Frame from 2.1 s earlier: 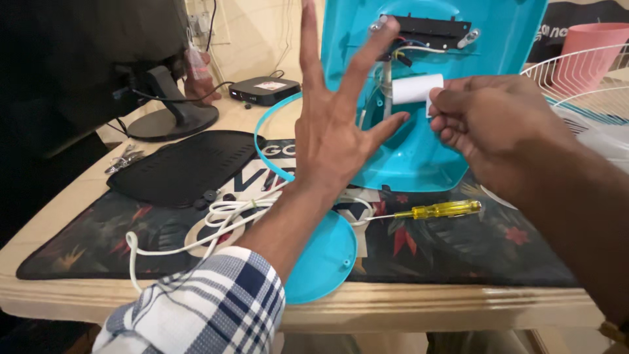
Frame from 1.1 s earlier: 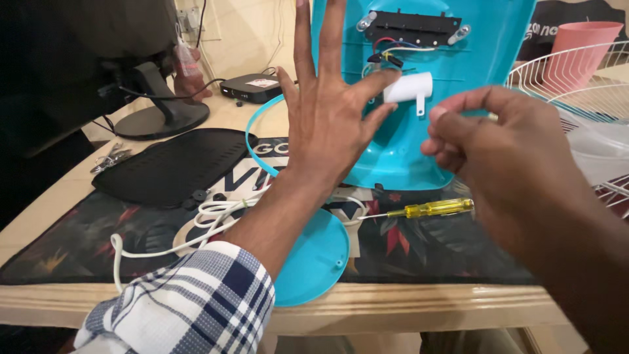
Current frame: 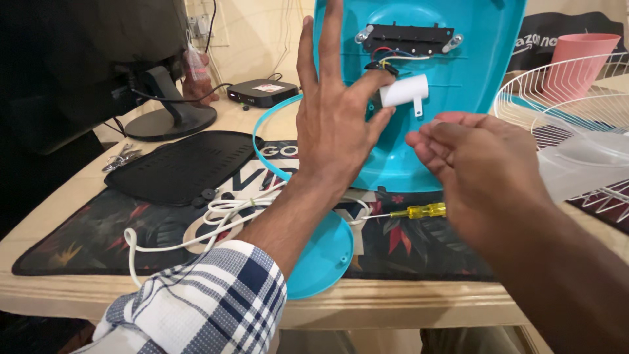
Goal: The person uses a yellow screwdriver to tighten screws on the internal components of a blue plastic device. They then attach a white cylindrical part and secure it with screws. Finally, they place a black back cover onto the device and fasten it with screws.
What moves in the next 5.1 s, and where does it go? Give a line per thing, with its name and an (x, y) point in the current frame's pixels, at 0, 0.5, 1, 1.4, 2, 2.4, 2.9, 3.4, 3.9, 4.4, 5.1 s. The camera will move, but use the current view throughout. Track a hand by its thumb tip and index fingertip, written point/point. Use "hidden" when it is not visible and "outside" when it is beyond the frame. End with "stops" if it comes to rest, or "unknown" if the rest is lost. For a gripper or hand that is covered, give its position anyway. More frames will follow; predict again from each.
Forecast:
blue plastic fan base: (411, 99) (398, 98) (400, 97) (399, 98) (397, 99) (401, 99) stops
left hand: (388, 110)/(387, 86) (380, 111)/(376, 86) stops
right hand: (440, 123)/(441, 121) (434, 111)/(437, 110) (417, 122)/(421, 118) (416, 117)/(423, 114) (412, 116)/(418, 112) (412, 117)/(413, 116) (417, 114)/(407, 117) (421, 117)/(406, 131) (412, 104)/(401, 122) (421, 111)/(409, 135) (409, 99)/(420, 118)

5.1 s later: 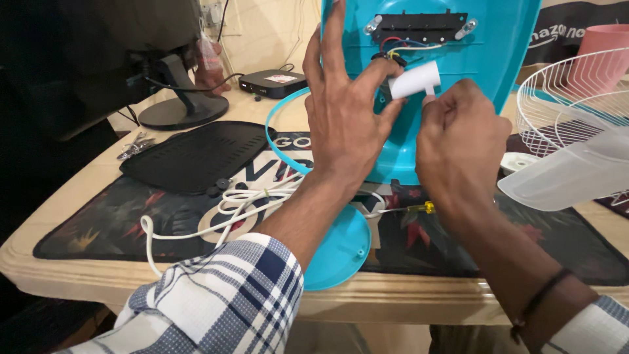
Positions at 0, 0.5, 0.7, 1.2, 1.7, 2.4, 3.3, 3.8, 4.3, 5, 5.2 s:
yellow screwdriver: (428, 206) (428, 206) (428, 206) (428, 206) (428, 206) (428, 206) (428, 206) (428, 206) (428, 206) (444, 205) (428, 202)
right hand: (428, 90)/(439, 111) (444, 93)/(413, 118) (421, 98)/(434, 115) (433, 107)/(430, 109) (432, 96)/(430, 111) (438, 115)/(449, 106) (434, 114)/(452, 109) (429, 99)/(428, 111) (433, 115)/(442, 106) (453, 210)/(445, 199) (445, 207)/(439, 203)

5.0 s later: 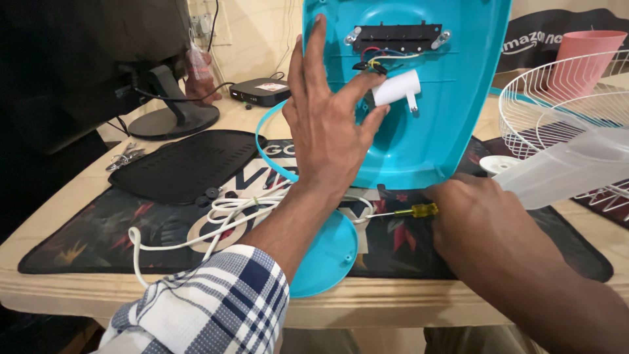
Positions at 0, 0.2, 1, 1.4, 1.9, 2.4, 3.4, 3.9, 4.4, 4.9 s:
yellow screwdriver: (426, 209) (410, 207) (437, 154) (434, 155) (435, 149) (432, 142) (422, 127) (432, 137) (433, 149) (437, 139)
right hand: (439, 213)/(432, 202) (432, 211)/(426, 207) (444, 166)/(448, 175) (441, 165)/(446, 177) (444, 160)/(453, 170) (440, 143)/(445, 165) (425, 128)/(430, 155) (438, 115)/(449, 141) (439, 128)/(424, 149) (443, 117)/(442, 138)

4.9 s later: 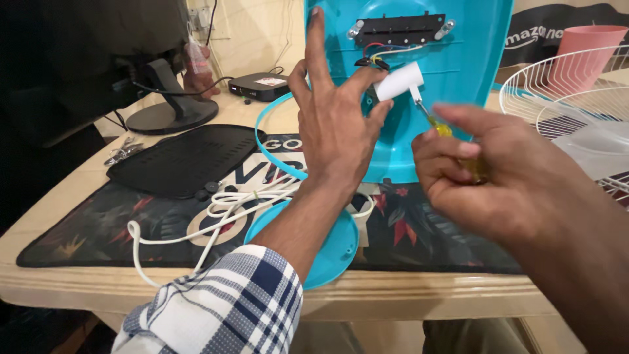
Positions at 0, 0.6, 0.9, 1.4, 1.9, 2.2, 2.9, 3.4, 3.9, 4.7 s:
yellow screwdriver: (443, 132) (425, 109) (428, 116) (443, 153) (434, 124) (454, 144) (450, 142) (444, 139) (446, 140) (436, 118)
right hand: (449, 109)/(448, 131) (447, 126)/(456, 116) (454, 108)/(443, 120) (438, 125)/(435, 140) (449, 123)/(449, 120) (441, 120)/(442, 133) (442, 162)/(445, 142) (446, 153)/(442, 133) (447, 153)/(445, 132) (452, 139)/(441, 115)

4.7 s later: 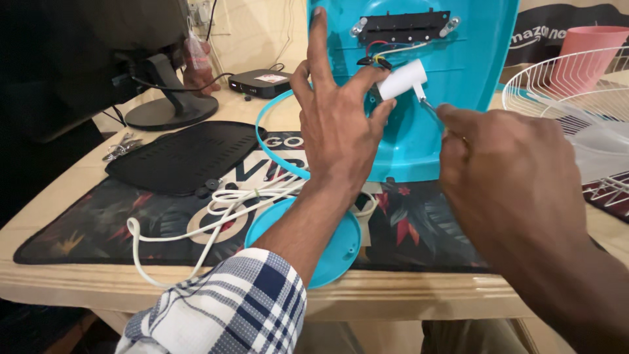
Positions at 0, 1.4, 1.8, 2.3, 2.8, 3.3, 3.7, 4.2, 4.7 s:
yellow screwdriver: (439, 118) (437, 121) (434, 114) (440, 124) (442, 122) (442, 115) (447, 135) (447, 126) (447, 136)
right hand: (455, 139)/(444, 115) (433, 125)/(440, 139) (432, 124)/(441, 148) (453, 120)/(422, 125) (460, 113)/(440, 119) (444, 118)/(452, 125) (445, 113)/(440, 134) (452, 114)/(450, 123) (448, 122)/(437, 132)

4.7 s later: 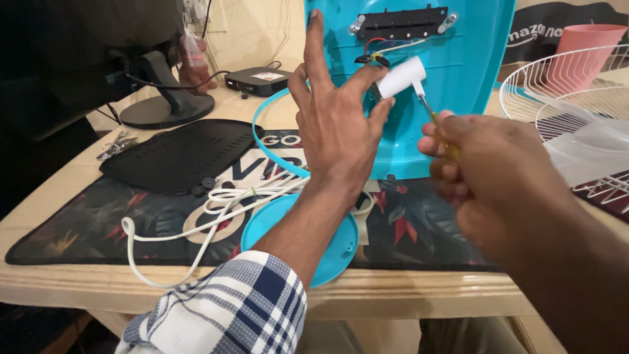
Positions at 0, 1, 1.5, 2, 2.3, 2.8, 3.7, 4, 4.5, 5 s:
yellow screwdriver: (443, 137) (433, 118) (432, 111) (434, 107) (436, 111) (431, 110) (437, 103) (477, 163) (466, 138) (439, 109)
small metal screw: (421, 95) (426, 98) (426, 97) (429, 98) (428, 97) (426, 96) (431, 94) (435, 91) (431, 93) (428, 90)
left hand: (386, 105)/(383, 77) (374, 54)/(356, 53) (382, 57)/(365, 54) (385, 58)/(369, 55) (384, 58)/(367, 50) (381, 56)/(366, 49) (390, 56)/(373, 46) (391, 55)/(376, 48) (385, 57)/(371, 51) (385, 54)/(369, 41)
right hand: (445, 122)/(434, 132) (435, 125)/(420, 143) (438, 117)/(445, 121) (449, 109)/(474, 120) (450, 108)/(469, 124) (429, 116)/(420, 130) (450, 104)/(466, 113) (459, 101)/(470, 104) (459, 108)/(437, 117) (450, 121)/(438, 140)

